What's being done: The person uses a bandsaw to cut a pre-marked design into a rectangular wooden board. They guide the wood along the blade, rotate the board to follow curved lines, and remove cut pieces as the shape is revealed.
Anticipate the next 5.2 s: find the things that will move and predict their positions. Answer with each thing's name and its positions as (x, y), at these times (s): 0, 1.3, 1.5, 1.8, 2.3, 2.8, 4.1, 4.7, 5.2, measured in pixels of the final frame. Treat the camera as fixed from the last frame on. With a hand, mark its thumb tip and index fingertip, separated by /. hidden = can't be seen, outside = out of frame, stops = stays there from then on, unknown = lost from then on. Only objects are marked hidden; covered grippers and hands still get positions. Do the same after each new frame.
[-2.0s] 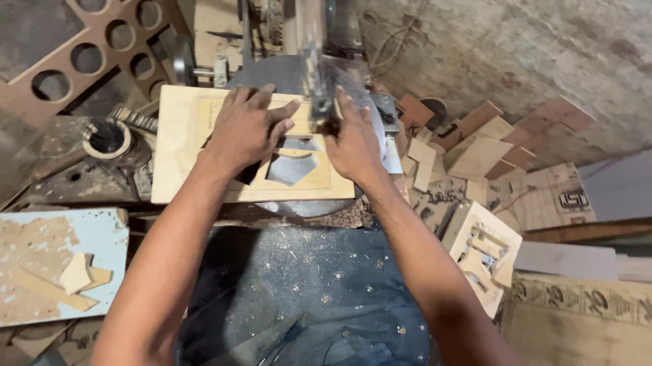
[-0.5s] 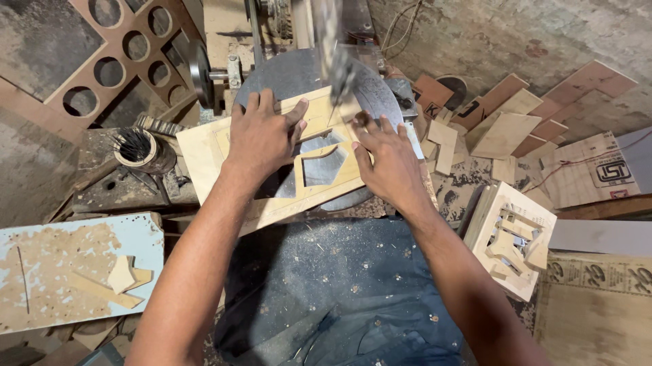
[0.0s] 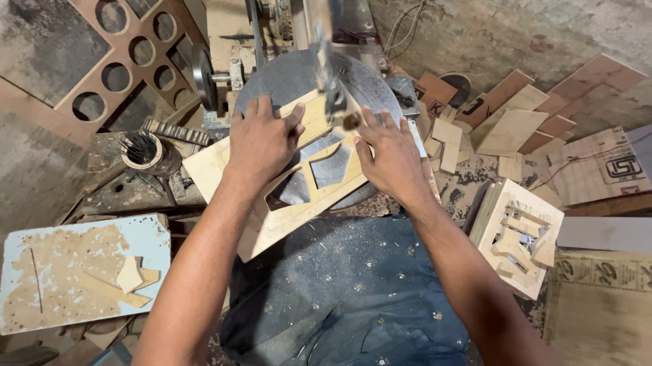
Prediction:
rectangular wooden board with yellow pattern and cutouts: (289, 167) (344, 171) (341, 172) (340, 172) (342, 169) (341, 167) (338, 160) (339, 157) (340, 153)
left hand: (301, 129)/(301, 108) (311, 142)/(307, 104) (310, 142)/(306, 105) (309, 141)/(305, 104) (310, 137)/(306, 101) (309, 137)/(305, 100) (308, 129)/(304, 93) (309, 124)/(304, 89) (309, 119)/(305, 85)
right hand: (359, 142)/(357, 127) (391, 119)/(399, 88) (406, 196)/(420, 167) (389, 216)/(408, 183) (389, 212)/(407, 180) (390, 208)/(405, 176) (386, 201)/(403, 172) (377, 198)/(401, 166) (377, 194)/(401, 162)

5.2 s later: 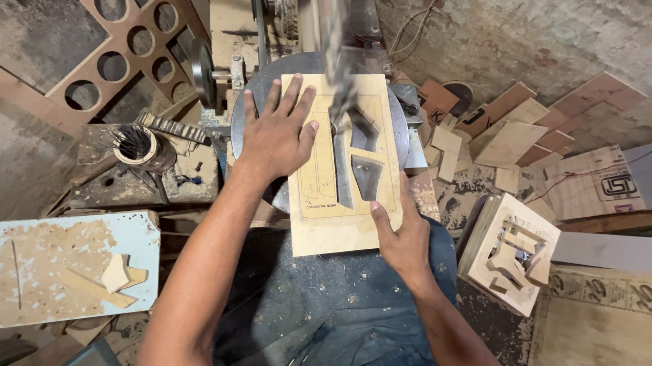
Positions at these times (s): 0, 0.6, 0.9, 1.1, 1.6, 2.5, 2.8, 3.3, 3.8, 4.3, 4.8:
rectangular wooden board with yellow pattern and cutouts: (340, 161) (340, 156) (339, 155) (340, 153) (340, 149) (336, 140) (336, 138) (335, 135) (331, 129) (331, 124) (332, 120)
right hand: (376, 205)/(403, 174) (373, 200)/(402, 168) (366, 199)/(400, 165) (364, 199)/(401, 164) (363, 195)/(399, 160) (361, 190)/(415, 153) (361, 188)/(397, 151) (361, 184)/(374, 156) (362, 178)/(372, 152) (361, 173)/(370, 148) (361, 168)/(369, 144)

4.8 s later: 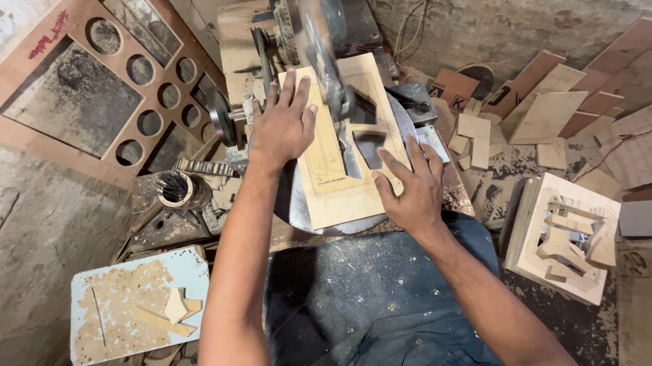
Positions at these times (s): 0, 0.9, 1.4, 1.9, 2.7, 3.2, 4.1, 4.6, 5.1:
rectangular wooden board with yellow pattern and cutouts: (341, 136) (345, 129) (345, 124) (344, 119) (334, 122) (325, 126) (302, 140) (295, 152) (293, 161)
left hand: (311, 109)/(303, 78) (311, 100)/(306, 70) (311, 96)/(307, 67) (313, 91)/(309, 63) (295, 99)/(287, 70) (280, 116)/(262, 87) (287, 189)/(233, 158) (296, 217)/(245, 200) (307, 223)/(251, 199)
right hand: (376, 177)/(380, 152) (376, 169)/(379, 145) (376, 166)/(378, 142) (377, 163)/(379, 139) (361, 208)/(377, 171) (363, 200)/(381, 157) (364, 164)/(374, 130) (365, 149)/(363, 118) (360, 140)/(360, 116)

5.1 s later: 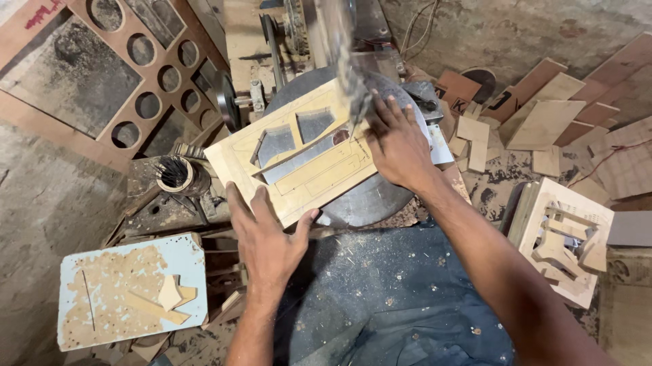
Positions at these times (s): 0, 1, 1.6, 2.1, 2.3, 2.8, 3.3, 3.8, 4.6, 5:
rectangular wooden board with yellow pattern and cutouts: (302, 150) (302, 147) (300, 145) (304, 155) (308, 161) (317, 173) (327, 180) (329, 181) (327, 176) (327, 173)
left hand: (313, 214)/(257, 186) (314, 206)/(262, 186) (320, 206)/(269, 191) (331, 221)/(278, 207) (341, 242)/(293, 220) (363, 272)/(335, 240) (389, 289)/(377, 248) (364, 276)/(297, 241) (360, 265)/(280, 227) (359, 262)/(278, 223)
right hand: (369, 134)/(370, 110) (369, 130)/(371, 122) (370, 129)/(370, 110) (359, 167)/(372, 132) (363, 162)/(369, 128) (366, 154)/(364, 125) (368, 147)/(358, 124) (366, 145)/(360, 125) (365, 143)/(359, 124) (364, 139)/(361, 128)

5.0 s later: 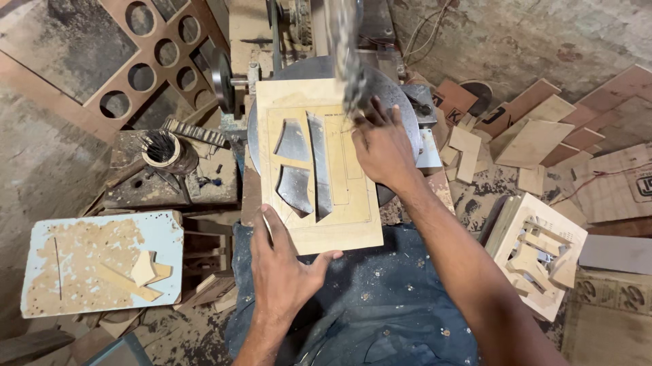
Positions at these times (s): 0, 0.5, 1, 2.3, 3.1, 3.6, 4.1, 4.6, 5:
rectangular wooden board with yellow pattern and cutouts: (316, 163) (316, 159) (316, 152) (315, 144) (313, 140) (312, 137) (311, 136) (312, 131) (312, 127)
left hand: (338, 253)/(261, 206) (338, 248)/(262, 202) (336, 244)/(259, 196) (335, 234)/(260, 188) (331, 227)/(258, 175) (329, 223)/(256, 173) (327, 222)/(255, 175) (329, 218)/(256, 173) (327, 215)/(255, 172)
right hand: (356, 133)/(355, 122) (356, 132)/(357, 123) (358, 127)/(362, 111) (359, 121)/(363, 126) (354, 115)/(358, 97) (353, 116)/(350, 78) (348, 116)/(347, 76) (346, 115)/(344, 78) (352, 119)/(342, 70)

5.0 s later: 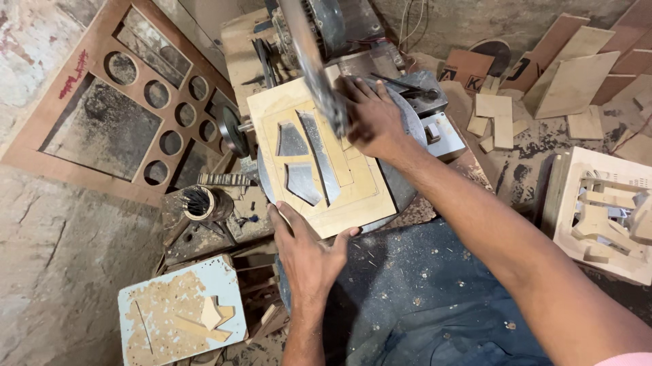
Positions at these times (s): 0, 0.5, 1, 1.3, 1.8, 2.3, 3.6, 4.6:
left hand: (355, 231)/(277, 207) (353, 228)/(276, 205) (353, 224)/(275, 201) (353, 222)/(275, 198) (354, 217)/(274, 194) (362, 207)/(339, 165) (363, 205)/(335, 164) (372, 202)/(333, 162)
right hand: (356, 130)/(333, 87) (349, 130)/(331, 87) (353, 127)/(330, 86) (348, 117)/(328, 84) (352, 123)/(326, 81) (352, 114)/(327, 80) (422, 149)/(420, 119) (424, 210)/(419, 202)

